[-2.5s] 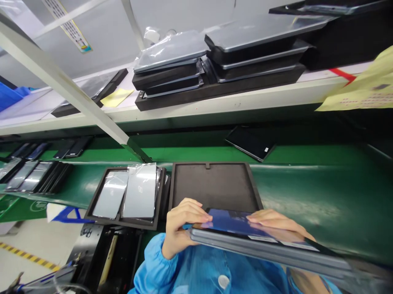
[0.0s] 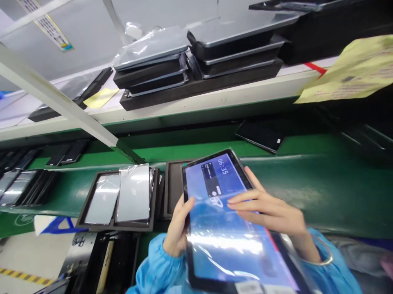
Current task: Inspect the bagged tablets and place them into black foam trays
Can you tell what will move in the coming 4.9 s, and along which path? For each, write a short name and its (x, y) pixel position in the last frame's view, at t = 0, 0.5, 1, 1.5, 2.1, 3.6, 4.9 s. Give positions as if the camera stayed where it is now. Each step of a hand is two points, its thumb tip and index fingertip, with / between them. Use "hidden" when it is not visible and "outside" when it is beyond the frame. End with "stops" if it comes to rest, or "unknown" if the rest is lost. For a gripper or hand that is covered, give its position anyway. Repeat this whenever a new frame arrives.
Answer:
bagged tablet: (230, 225) (210, 218) (212, 219) (207, 206) (185, 189) (185, 188) (254, 178)
bagged tablet: (279, 245) (256, 211) (259, 209) (253, 206) (227, 186) (220, 185) (299, 186)
black foam tray: (175, 188) (175, 188) (175, 188) (175, 188) (175, 188) (209, 184) (281, 183)
left hand: (189, 192)/(198, 189) (191, 202)/(184, 190) (191, 203)/(185, 191) (195, 195)/(187, 180) (182, 180)/(177, 175) (168, 198)/(165, 195) (235, 176)/(229, 168)

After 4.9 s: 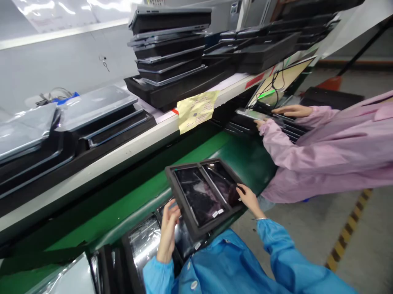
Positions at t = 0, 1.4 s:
bagged tablet: (198, 194) (221, 195)
bagged tablet: (223, 183) (241, 176)
black foam tray: (210, 192) (232, 186)
left hand: (177, 210)/(174, 201) (165, 247)/(152, 236)
right hand: (233, 187)/(235, 183) (173, 245)/(172, 219)

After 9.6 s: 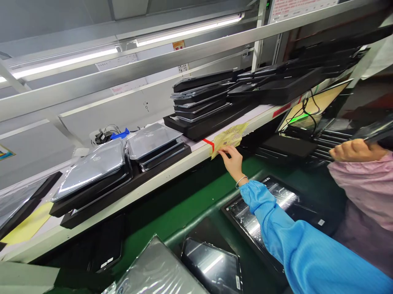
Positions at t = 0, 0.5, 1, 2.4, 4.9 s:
bagged gray tablet: hidden hidden (186, 285) outside outside
bagged dark tablet: (212, 265) (212, 265) (212, 265) hidden (218, 287)
right hand: (218, 150)/(219, 149) (218, 150)/(218, 149) (206, 187)/(207, 190) (186, 247)/(187, 251) (226, 279)/(228, 264)

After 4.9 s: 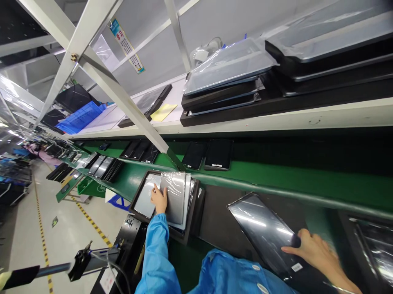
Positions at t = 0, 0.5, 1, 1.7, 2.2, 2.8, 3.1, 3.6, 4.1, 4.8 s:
bagged dark tablet: (270, 237) (274, 227) (328, 256) outside outside outside outside outside outside (353, 292)
left hand: (165, 187)/(157, 184) (216, 204)/(206, 192) (309, 271)/(312, 253) outside (285, 284)/(301, 277) (283, 279)/(297, 272) (284, 281)/(293, 269) outside/(297, 275) (284, 263)/(274, 250) (257, 247)/(246, 189)
right hand: (285, 242)/(298, 239) (296, 241)/(302, 242) outside outside (377, 255)/(386, 267) (366, 254)/(384, 267) (379, 265)/(392, 272) outside outside outside

